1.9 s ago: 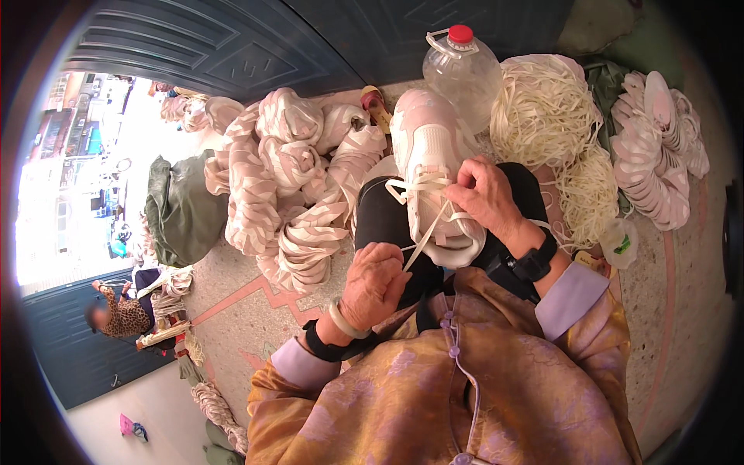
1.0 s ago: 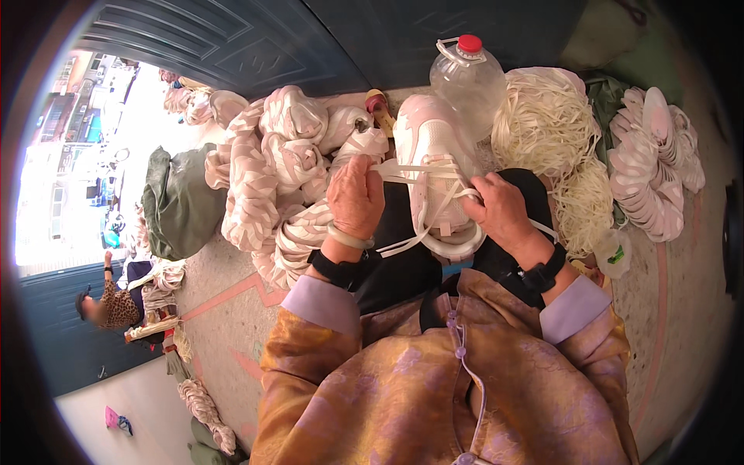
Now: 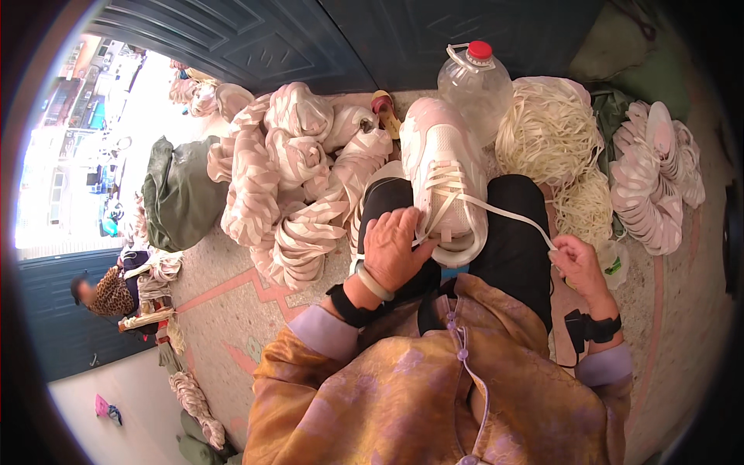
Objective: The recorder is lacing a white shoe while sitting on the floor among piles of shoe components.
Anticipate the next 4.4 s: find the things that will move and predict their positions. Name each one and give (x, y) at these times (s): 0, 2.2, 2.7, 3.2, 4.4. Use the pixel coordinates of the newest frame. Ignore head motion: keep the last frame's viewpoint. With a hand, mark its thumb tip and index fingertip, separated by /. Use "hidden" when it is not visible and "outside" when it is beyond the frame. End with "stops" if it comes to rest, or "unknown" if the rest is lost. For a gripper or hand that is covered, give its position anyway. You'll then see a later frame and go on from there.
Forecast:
flat white shoelace: (446, 193) (509, 214) (476, 191) (480, 192) (434, 167)
left hand: (430, 237)/(419, 213) (262, 400)/(291, 405) (472, 214)/(483, 219) (467, 208)/(476, 203) (362, 134)/(412, 94)

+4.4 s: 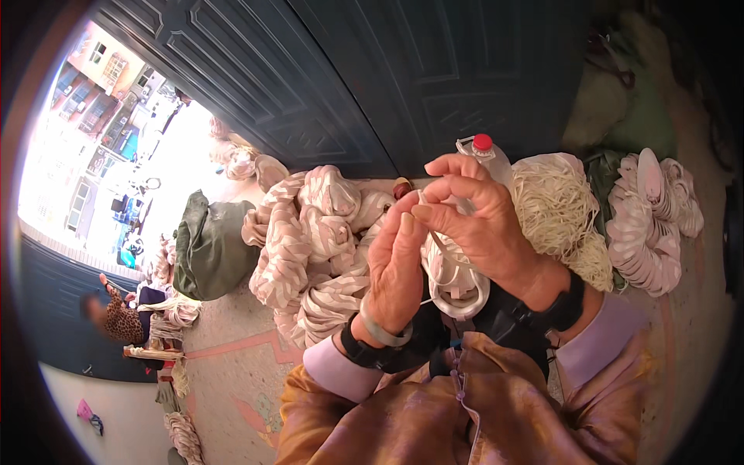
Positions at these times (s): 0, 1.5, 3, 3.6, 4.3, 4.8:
white and pink sneaker: (451, 262) (443, 249) (438, 250) (444, 247) stops
flat white shoelace: (437, 238) (451, 314) (431, 299) (439, 285) (439, 274) (443, 270)
left hand: (396, 218)/(425, 193) outside outside outside outside outside
right hand: (417, 212)/(423, 207) (450, 250)/(446, 247) (450, 231)/(446, 228) (466, 245)/(471, 246) (467, 237)/(473, 234) (470, 233)/(477, 236)

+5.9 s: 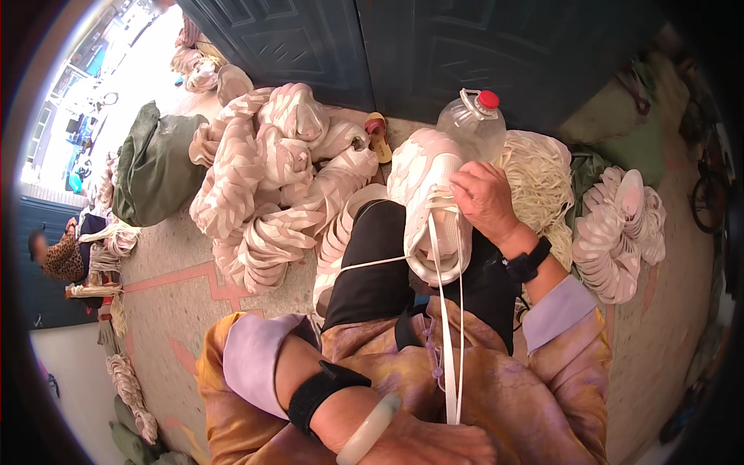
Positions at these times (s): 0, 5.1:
right hand: (458, 189)/(457, 179) (469, 191)/(468, 198)

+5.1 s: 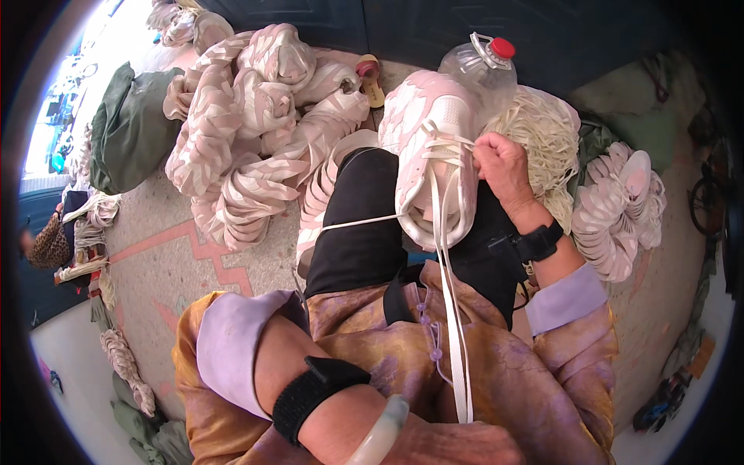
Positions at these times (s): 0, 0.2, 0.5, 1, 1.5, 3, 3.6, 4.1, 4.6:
flat white shoelace: (442, 192) (443, 194) (446, 196) (444, 192) (453, 168) (449, 165) (444, 159) (444, 163) (446, 168)
right hand: (477, 144)/(475, 152) (480, 134)/(473, 138) (458, 129)/(460, 135) (466, 132)/(463, 140) (477, 155)/(477, 154) (471, 165)/(476, 167) (461, 163)/(469, 156) (455, 164)/(463, 156) (465, 165)/(471, 164)

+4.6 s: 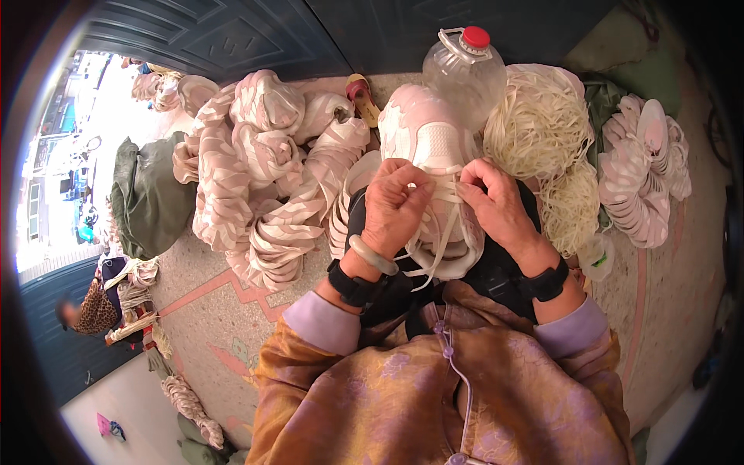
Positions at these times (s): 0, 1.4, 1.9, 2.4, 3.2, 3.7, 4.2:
left hand: (428, 189)/(428, 186) (433, 192)/(425, 186) (434, 188)/(429, 184) (422, 189)/(418, 189) (425, 198)/(411, 192) (430, 200)/(424, 188) (427, 206)/(417, 193)

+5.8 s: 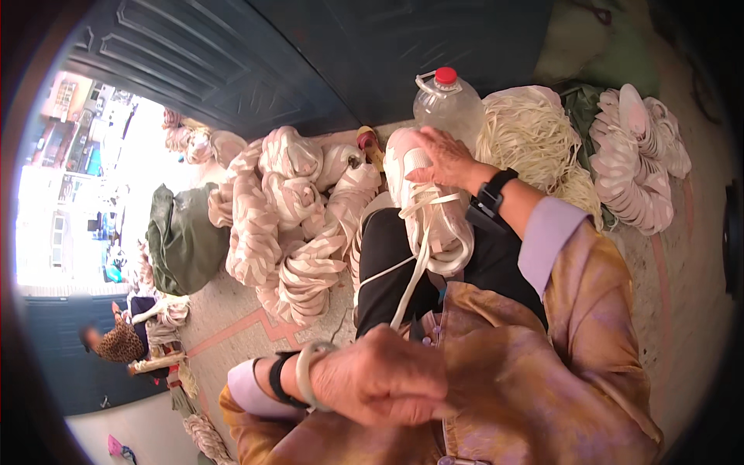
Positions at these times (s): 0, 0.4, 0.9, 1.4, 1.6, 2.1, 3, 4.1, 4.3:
white and pink sneaker: (427, 201) (422, 203) (417, 204) (418, 206) (420, 205) (424, 216) (424, 216) (424, 216) (422, 207)
flat white shoelace: (423, 215) (475, 224) (477, 239) (469, 270) (479, 283) (450, 313) (457, 281) (420, 239) (418, 236)
left hand: (444, 413)/(444, 400) outside outside unknown
right hand: (410, 175)/(414, 134) (405, 182)/(404, 137) (403, 181)/(401, 134) (402, 181)/(401, 133) (405, 179)/(404, 133) (558, 252)/(526, 259) (560, 399)/(558, 374) (465, 266)/(467, 254) (426, 222)/(419, 213)

